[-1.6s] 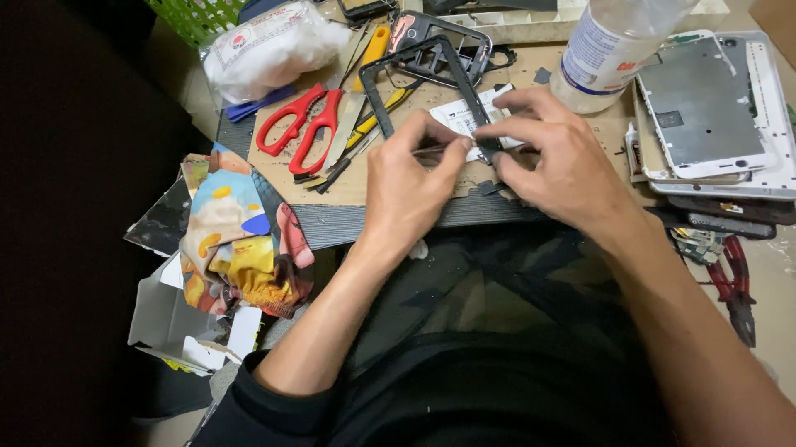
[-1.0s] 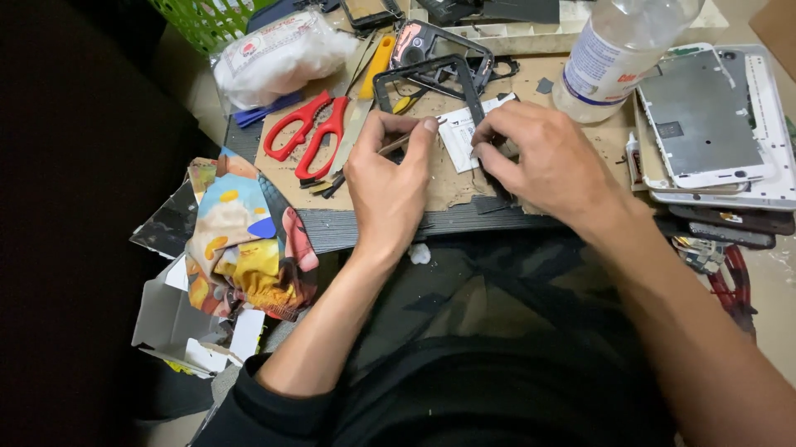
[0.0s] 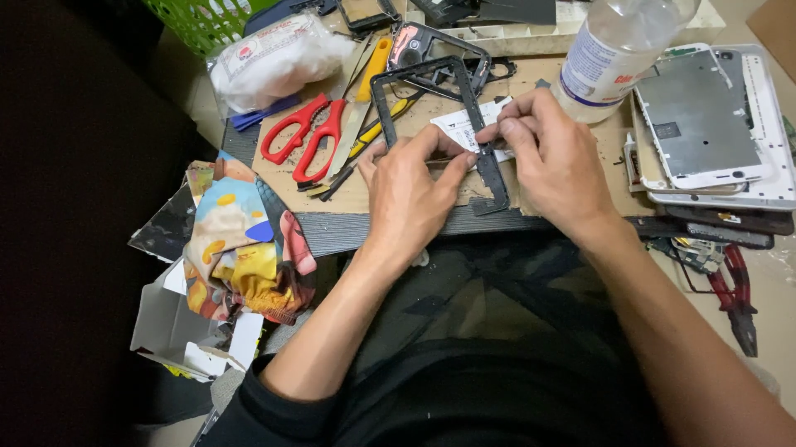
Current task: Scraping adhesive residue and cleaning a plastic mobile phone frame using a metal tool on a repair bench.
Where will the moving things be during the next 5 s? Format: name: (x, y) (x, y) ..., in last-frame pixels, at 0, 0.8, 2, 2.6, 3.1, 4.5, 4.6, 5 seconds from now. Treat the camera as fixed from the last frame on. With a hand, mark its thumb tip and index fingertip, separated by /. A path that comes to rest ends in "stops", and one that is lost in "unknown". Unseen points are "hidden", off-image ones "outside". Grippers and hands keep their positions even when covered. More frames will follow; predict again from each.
black plastic phone frame: (440, 134) (441, 140) (441, 140) (441, 140) (441, 140) (443, 140) (460, 117) (484, 124)
metal tweezers: (442, 160) (424, 147) (372, 136) (376, 136) (378, 141) (360, 127) (352, 137) (380, 144)
left hand: (470, 162)/(460, 156) (451, 134)/(446, 141) (387, 117)/(382, 124) (394, 119)/(389, 127) (397, 120)/(390, 129) (348, 116)/(368, 103) (359, 118)/(373, 102) (397, 129)/(407, 145)
right hand: (507, 119)/(502, 117) (529, 117)/(530, 111) (508, 132)/(498, 112) (515, 115)/(544, 163) (522, 131)/(512, 132) (479, 129)/(477, 121) (494, 99)/(492, 115) (530, 119)/(515, 122)

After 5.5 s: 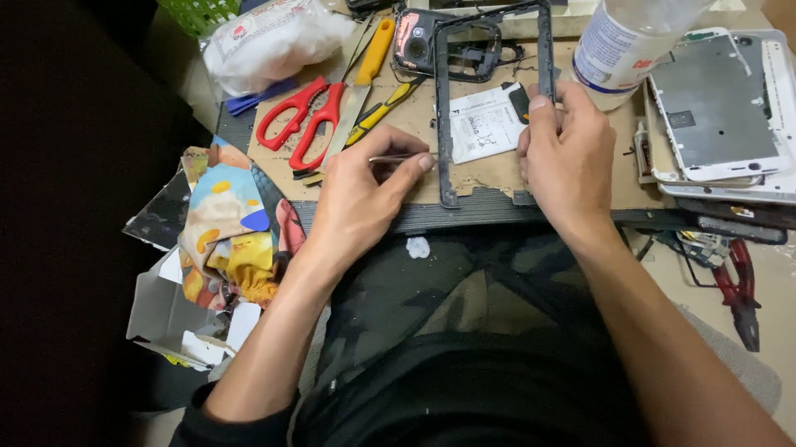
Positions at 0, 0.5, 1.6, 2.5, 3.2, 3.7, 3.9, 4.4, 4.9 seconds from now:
black plastic phone frame: (495, 104) (490, 107) (461, 182) (500, 186) (504, 186) (513, 184) stops
metal tweezers: (398, 158) (384, 148) (300, 118) (392, 135) (389, 131) (438, 135) (438, 134) (443, 142) (452, 141)
left hand: (428, 159)/(426, 158) (412, 143)/(415, 144) (310, 95)/(314, 75) (412, 138)/(404, 137) (410, 132)/(403, 133) (461, 140)/(453, 136) (465, 142)/(457, 136) (463, 143)/(451, 141) (461, 140)/(450, 141)
right hand: (542, 99)/(527, 86) (509, 103)/(561, 52) (450, 125)/(448, 132) (481, 149)/(481, 143) (483, 147)/(480, 139) (485, 142)/(478, 137) (486, 148)/(480, 141) (488, 147)/(474, 137) (491, 146)/(473, 144)

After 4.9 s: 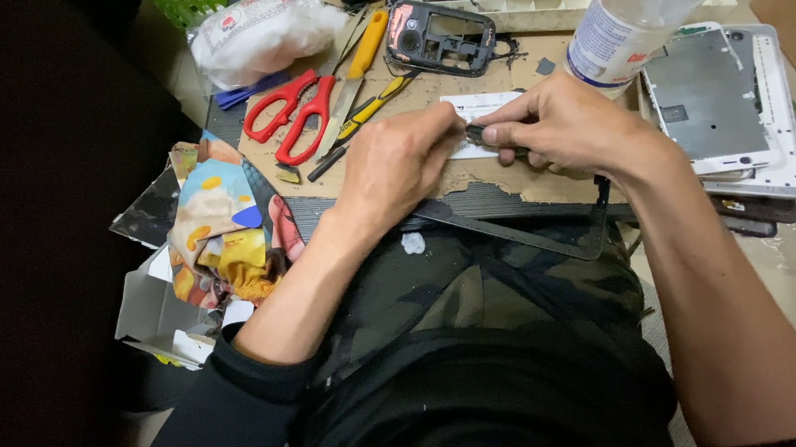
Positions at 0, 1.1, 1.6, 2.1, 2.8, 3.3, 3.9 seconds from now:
metal tweezers: (448, 134) (435, 129) (431, 130) (431, 132) (432, 132) (426, 128) (426, 126)
right hand: (487, 139)/(468, 137) (490, 130)/(490, 145) stops

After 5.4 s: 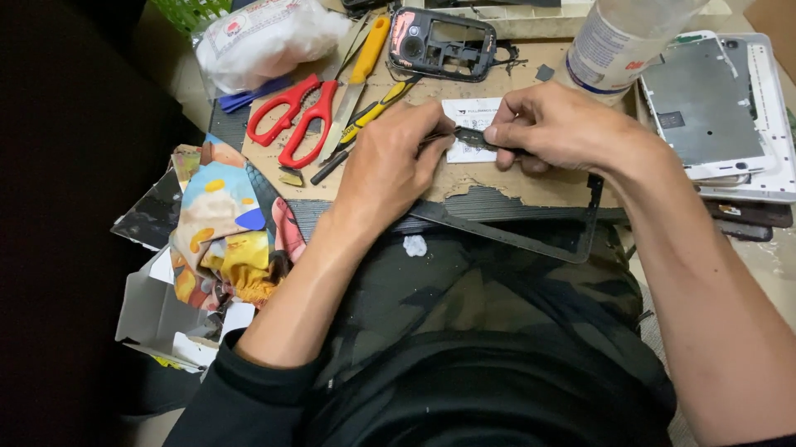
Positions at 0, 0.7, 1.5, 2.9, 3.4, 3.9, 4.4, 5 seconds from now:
metal tweezers: (435, 137) (433, 139) (427, 131) (418, 104) (419, 106) (413, 94) (413, 91) (413, 116)
left hand: (450, 140)/(440, 139) (449, 140)/(441, 141) (451, 134)/(445, 129) (438, 120)/(435, 115) (441, 129)/(432, 124) (439, 119)/(431, 111) (440, 99)/(432, 94) (432, 120)/(427, 106)
right hand: (489, 141)/(493, 148) (487, 139)/(494, 151) (489, 140)/(477, 137) (465, 139)/(476, 124) (441, 165)/(460, 138) (452, 148)/(465, 137) (464, 147)/(475, 145) (484, 148)/(473, 146)

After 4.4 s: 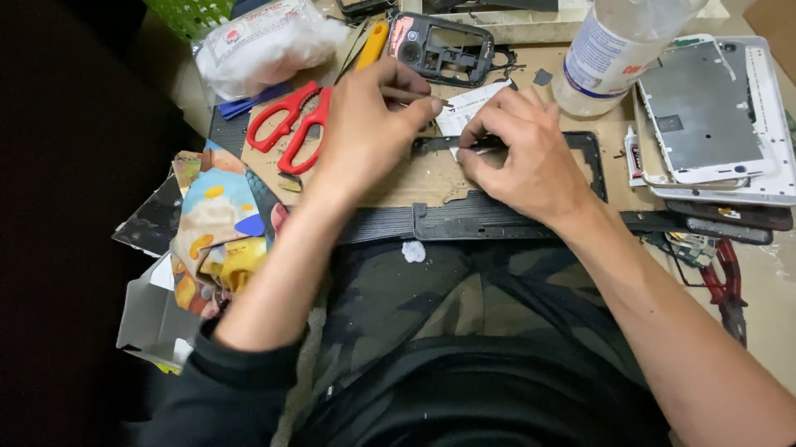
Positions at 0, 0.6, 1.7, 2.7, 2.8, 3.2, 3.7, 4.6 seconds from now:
metal tweezers: (410, 97) (411, 122) (417, 127) (409, 108) (412, 110) (420, 138) (428, 140) (431, 132)
left hand: (437, 104)/(429, 100) (430, 126)/(424, 111) (435, 131)/(429, 119) (404, 117)/(419, 97) (419, 114)/(429, 100) (445, 122)/(447, 127) (452, 129)/(451, 136) (445, 125)/(437, 126)
right hand: (462, 152)/(472, 150) (482, 153)/(471, 151) (491, 160)/(490, 150) (495, 128)/(494, 131) (497, 115)/(484, 125) (469, 127)/(453, 118) (475, 128)/(460, 122) (463, 130)/(453, 123)

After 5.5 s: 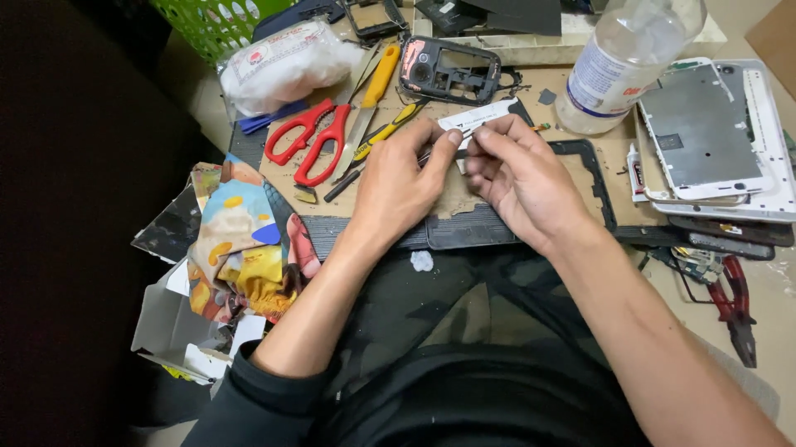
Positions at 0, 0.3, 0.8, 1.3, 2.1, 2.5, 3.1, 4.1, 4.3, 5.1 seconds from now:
tiny metal phone component: (476, 132) (473, 136) (462, 132) (464, 129) (460, 129) (462, 132) (463, 134) (458, 138) stops
right hand: (480, 132)/(482, 133) (479, 134)/(487, 130) (471, 133)/(468, 133) (478, 128)/(466, 129) (473, 139)/(463, 137) (471, 138)/(465, 139) (471, 137)/(465, 141) (464, 141)/(458, 142) stops

